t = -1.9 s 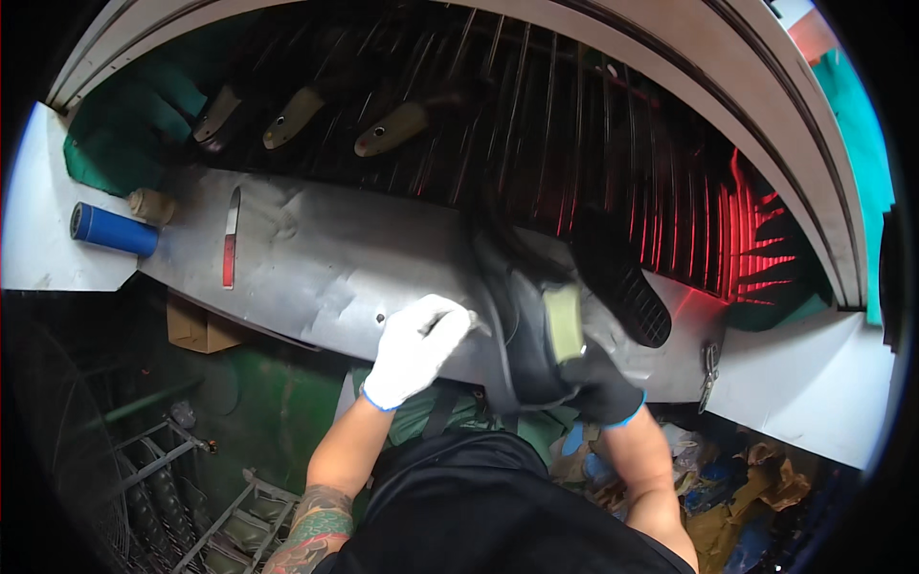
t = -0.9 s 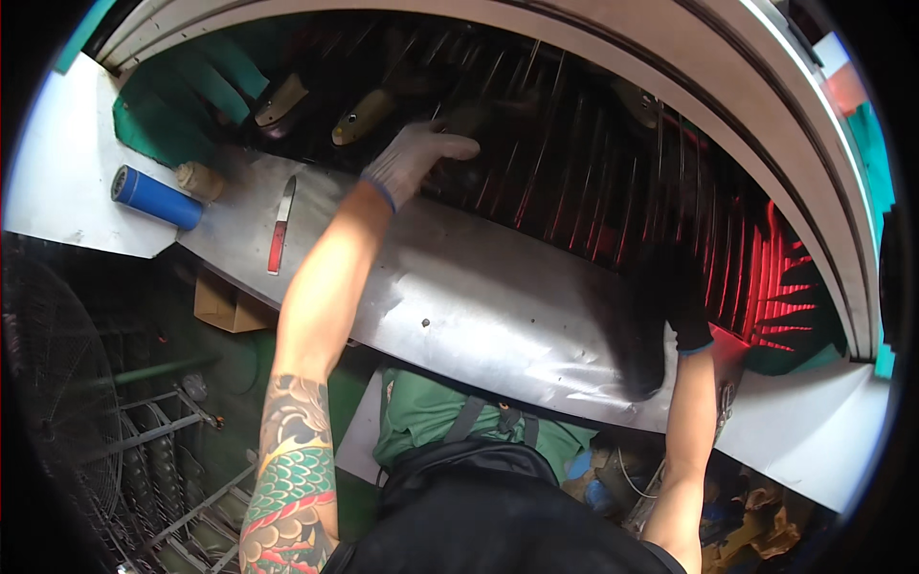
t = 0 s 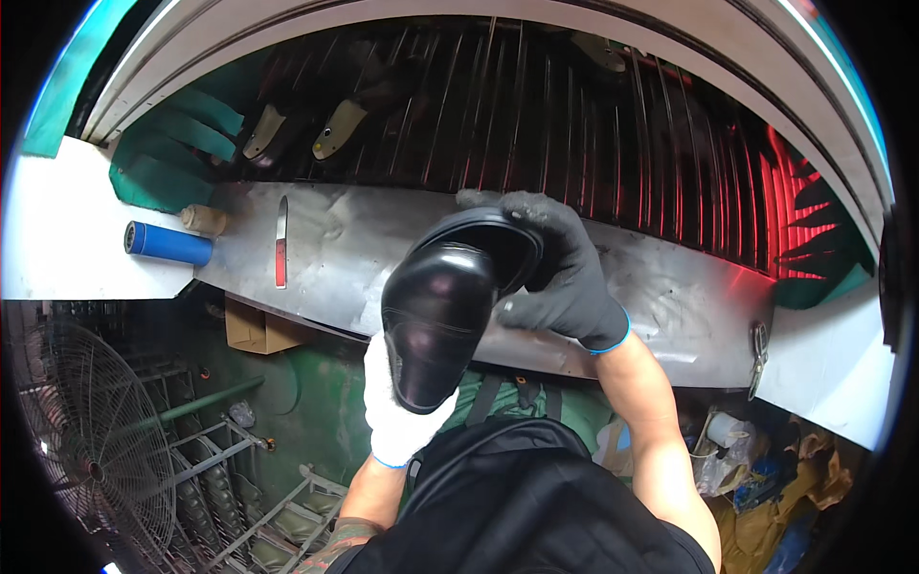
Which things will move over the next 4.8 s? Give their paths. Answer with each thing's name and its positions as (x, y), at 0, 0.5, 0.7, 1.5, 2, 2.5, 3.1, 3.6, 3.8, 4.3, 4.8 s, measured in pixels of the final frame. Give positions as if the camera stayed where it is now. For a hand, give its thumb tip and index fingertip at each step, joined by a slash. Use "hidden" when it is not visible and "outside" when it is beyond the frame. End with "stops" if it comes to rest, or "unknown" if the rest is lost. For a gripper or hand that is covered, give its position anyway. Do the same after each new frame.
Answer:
black leather shoe upper on green last: (438, 316) (451, 315) (452, 314) (412, 312) (406, 317) (416, 294) (481, 329) (464, 344) (449, 332) (421, 322) (494, 270)
black rubber sole: (503, 237) (492, 235) (492, 236) (461, 273) (443, 291) (467, 272) (456, 316) (435, 325) (407, 315) (415, 260) (436, 278)
left hand: (451, 388)/(376, 330) (451, 382)/(389, 329) (453, 382)/(390, 328) (444, 414)/(394, 335) (439, 409)/(417, 330) (440, 390)/(383, 319) (451, 356)/(437, 301) (442, 333)/(425, 285) (447, 321)/(396, 247) (402, 341)/(313, 288) (448, 287)/(409, 197)
right hand: (495, 319)/(502, 206) (486, 336)/(496, 218) (486, 334)/(495, 219) (447, 341)/(418, 191) (433, 331)/(432, 231) (439, 320)/(462, 230) (477, 377)/(464, 287) (462, 384)/(471, 284) (451, 387)/(477, 283) (521, 315)/(502, 275) (493, 271)/(507, 193)

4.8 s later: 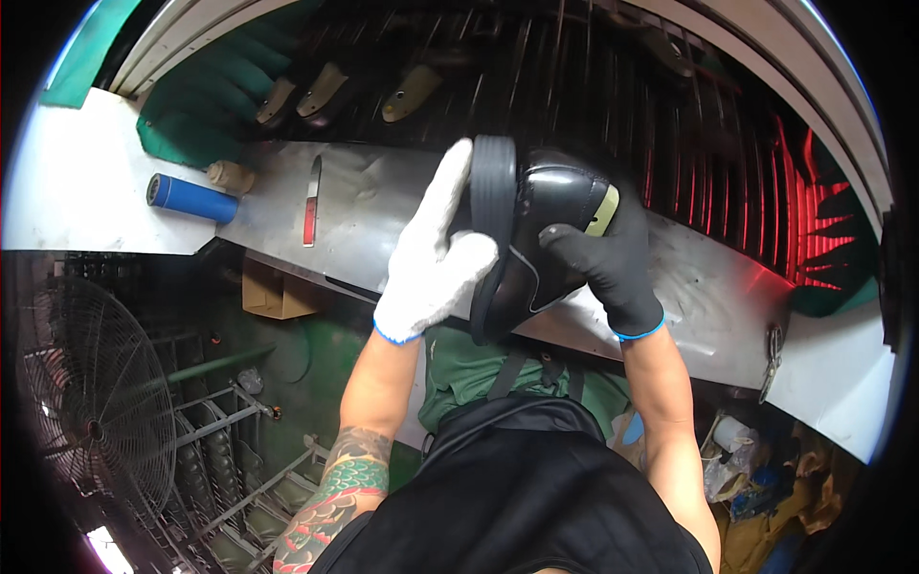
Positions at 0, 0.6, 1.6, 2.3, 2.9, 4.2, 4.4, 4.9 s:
black leather shoe upper on green last: (543, 230) (540, 222) (508, 383) (523, 276) (520, 280) (523, 288) (534, 290) (494, 302)
black rubber sole: (490, 230) (492, 231) (445, 386) (475, 267) (475, 286) (481, 294) (492, 295) (515, 259)
left hand: (493, 245)/(457, 157) (506, 164)/(490, 101) (428, 437)/(443, 309) (471, 349)/(418, 251) (470, 280)/(471, 267) (467, 308)/(470, 299) (485, 271)/(488, 281) (431, 306)/(508, 228)
right hand: (539, 233)/(555, 161) (522, 233)/(533, 166) (506, 392)/(506, 324) (517, 356)/(564, 233) (525, 347)/(511, 298) (530, 369)/(523, 302) (547, 380)/(534, 310) (558, 396)/(553, 301)

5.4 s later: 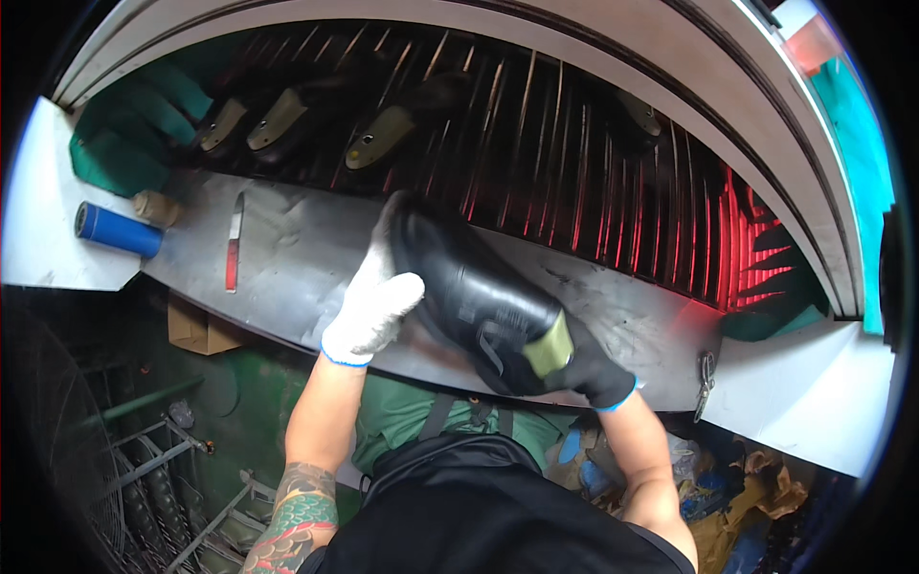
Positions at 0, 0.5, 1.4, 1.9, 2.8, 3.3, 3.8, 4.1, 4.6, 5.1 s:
black leather shoe upper on green last: (477, 298) (613, 128) (611, 115) stops
black leather shoe upper on green last: (398, 125) (398, 125) (379, 123) (322, 328) (435, 357) (426, 358) (373, 355) (387, 365) (402, 330) (453, 359)
black rubber sole: hidden hidden (467, 257) (454, 259) (479, 278) (472, 281) (409, 328) (416, 330) (376, 230) (421, 336)
left hand: (423, 280)/(401, 197) (400, 333)/(398, 303) (391, 144)/(398, 117) (316, 347)/(372, 326) (415, 407)/(370, 349) (410, 415)/(351, 352) (395, 448)/(381, 366) (398, 438)/(394, 369) (385, 398)/(336, 349) (406, 381)/(401, 329)
right hand: (546, 385)/(514, 293) (585, 107)/(584, 85) (490, 367)/(469, 330) (500, 187)/(503, 157) (472, 379)/(473, 250) (473, 394)/(446, 245) (390, 373)/(389, 252) (413, 359)/(407, 274) (410, 356)/(438, 261) (435, 394)/(427, 308)

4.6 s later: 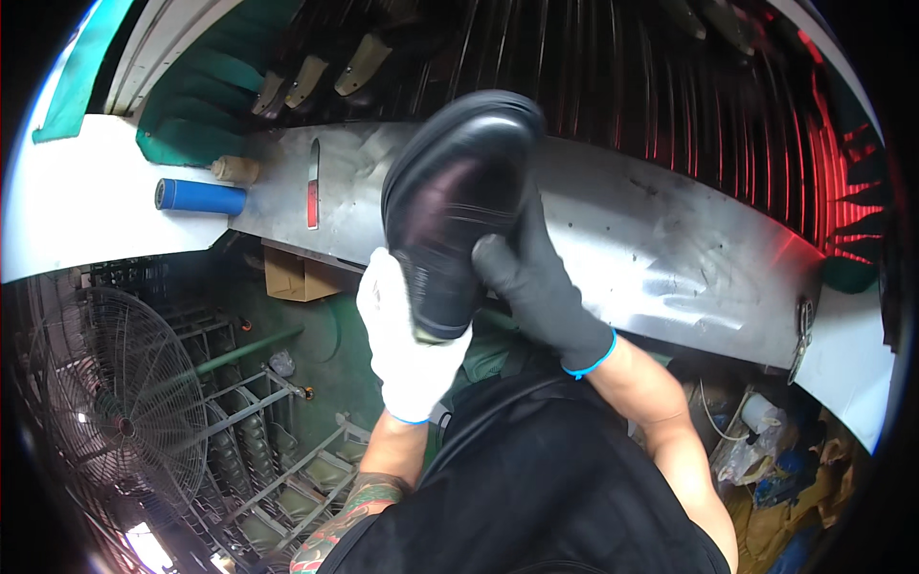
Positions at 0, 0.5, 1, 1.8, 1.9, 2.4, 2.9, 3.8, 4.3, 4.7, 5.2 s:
black leather shoe upper on green last: (452, 222) (517, 258) (501, 278) (471, 228) (513, 219) (524, 182) (545, 169) (509, 224) (468, 358) (473, 239) (525, 256)
black rubber sole: (431, 136) (491, 245) (476, 248) (462, 153) (504, 169) (459, 187) (491, 189) (424, 219) (418, 380) (413, 226) (479, 255)
left hand: (458, 316)/(401, 260) (475, 292)/(466, 235) (462, 245)/(458, 192) (426, 247)/(332, 178) (449, 266)/(388, 202) (467, 176)/(429, 77) (465, 103)/(459, 52) (470, 327)/(413, 88) (372, 475)/(392, 380) (388, 320)/(381, 225) (474, 294)/(474, 271)
right hand: (465, 253)/(503, 165) (507, 308)/(501, 220) (493, 322)/(511, 221) (590, 223)/(566, 192) (627, 178)/(608, 150) (504, 184)/(514, 112) (530, 169)/(537, 123) (501, 311)/(509, 163) (494, 383)/(463, 330) (503, 281)/(461, 200) (528, 349)/(515, 295)

